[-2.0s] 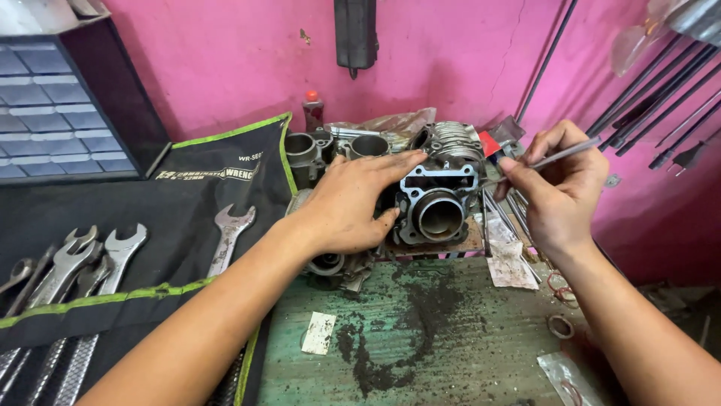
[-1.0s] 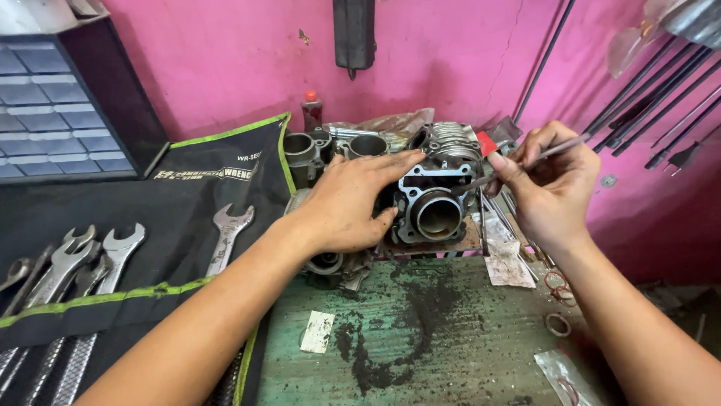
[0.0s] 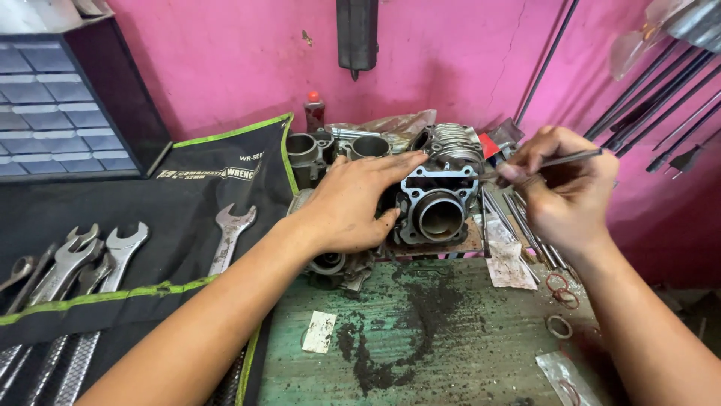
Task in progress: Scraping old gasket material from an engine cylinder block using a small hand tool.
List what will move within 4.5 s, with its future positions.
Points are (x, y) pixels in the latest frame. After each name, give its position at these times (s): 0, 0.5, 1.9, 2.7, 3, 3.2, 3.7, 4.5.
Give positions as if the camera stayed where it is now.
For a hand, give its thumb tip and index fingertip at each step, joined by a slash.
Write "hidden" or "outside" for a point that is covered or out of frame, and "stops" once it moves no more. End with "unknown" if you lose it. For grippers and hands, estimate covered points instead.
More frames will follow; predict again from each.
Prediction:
thin metal scraper tool: (532, 167) (526, 174) (528, 167) (519, 166) (527, 162) (519, 166) (523, 169) (515, 165)
right hand: (503, 162)/(527, 177) (495, 180)/(524, 192) (492, 170)/(529, 176) (493, 176)/(518, 169) (504, 165)/(537, 156) (496, 170)/(521, 166) (506, 163)/(517, 174) (488, 167)/(507, 167)

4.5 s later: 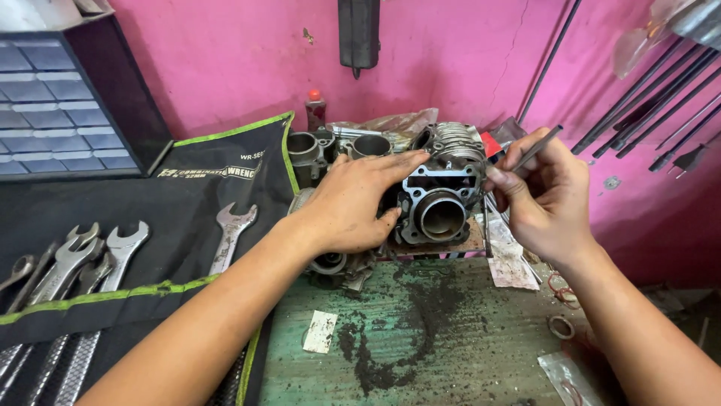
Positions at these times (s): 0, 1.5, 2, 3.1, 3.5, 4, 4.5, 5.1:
thin metal scraper tool: (517, 164) (522, 159) (516, 157) (515, 173) (507, 175) (520, 167) stops
right hand: (490, 166)/(509, 166) (486, 161)/(515, 159) (480, 160)/(518, 153) (480, 175)/(509, 174) (472, 175)/(501, 180) (484, 161)/(513, 165) (480, 162)/(504, 172) (482, 160)/(509, 173)

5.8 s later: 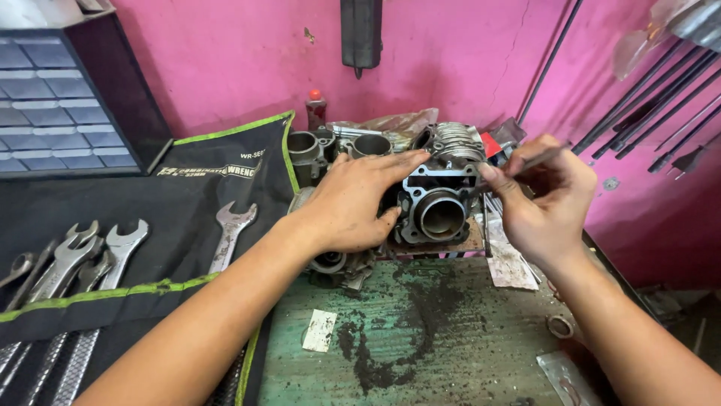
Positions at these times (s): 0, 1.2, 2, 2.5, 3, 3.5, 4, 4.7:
thin metal scraper tool: (518, 169) (515, 171) (538, 166) (514, 177) (529, 167) (532, 165) (525, 170) (531, 171)
right hand: (483, 165)/(512, 172) (478, 173)/(506, 180) (504, 164)/(527, 168) (475, 178)/(502, 181) (486, 170)/(517, 170) (485, 176)/(525, 164) (481, 183)/(516, 174) (492, 175)/(526, 168)

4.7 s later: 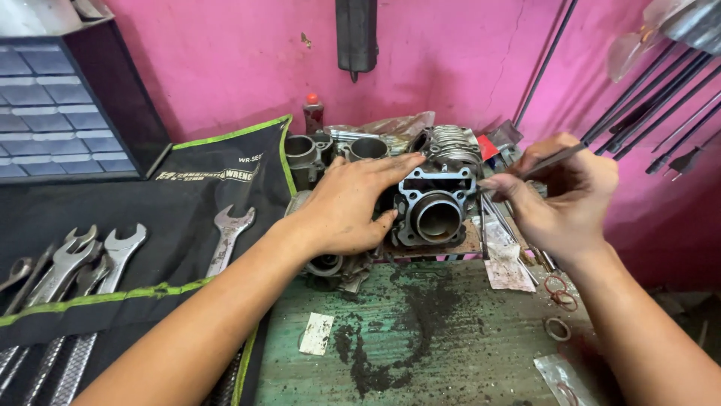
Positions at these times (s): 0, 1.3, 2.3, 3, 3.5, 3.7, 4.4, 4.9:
thin metal scraper tool: (525, 173) (500, 176) (508, 185) (518, 181) (514, 176) (540, 161) (514, 173) (505, 168)
right hand: (487, 177)/(520, 171) (458, 203)/(493, 184) (478, 209)/(499, 199) (501, 189)/(505, 202) (505, 182)/(504, 187) (505, 165)/(521, 169) (489, 179)/(499, 182) (490, 170)/(491, 177)

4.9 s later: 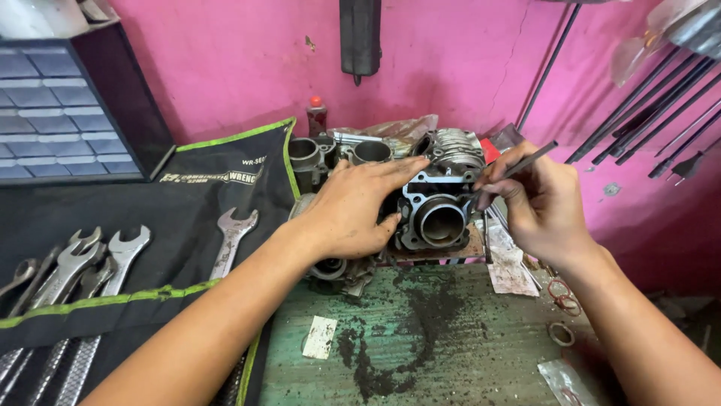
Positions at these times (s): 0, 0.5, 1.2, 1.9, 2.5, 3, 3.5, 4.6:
thin metal scraper tool: (509, 173) (476, 162) (523, 171) (494, 186) (491, 190) (504, 179) (504, 178) (518, 185)
right hand: (494, 174)/(496, 181) (472, 169)/(465, 176) (503, 173)/(502, 179) (495, 189)/(478, 194) (496, 189)/(479, 199) (492, 179)/(485, 190) (484, 180)/(486, 183) (476, 187)/(488, 190)

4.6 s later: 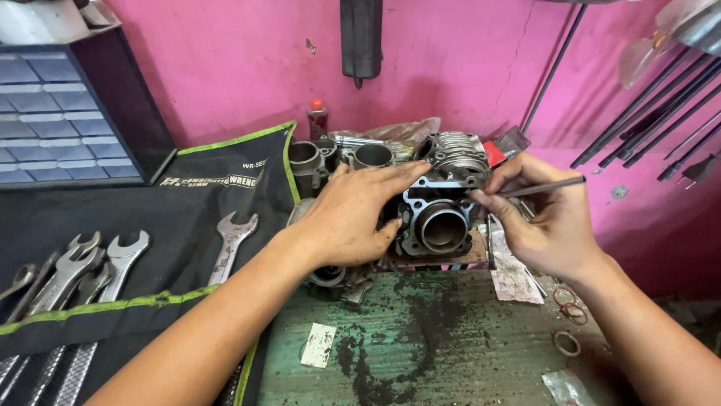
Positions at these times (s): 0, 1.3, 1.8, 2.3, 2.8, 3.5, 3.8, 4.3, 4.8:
thin metal scraper tool: (522, 192) (514, 223) (517, 221) (519, 218) (523, 211) (525, 212) (516, 220) (519, 219) (521, 215)
right hand: (479, 193)/(491, 196) (474, 241)/(511, 240) (492, 236)/(520, 238) (484, 237)/(525, 235) (491, 236)/(518, 230) (490, 234)/(528, 230) (491, 242)/(517, 238) (484, 241)/(526, 237) (484, 235)/(526, 231)

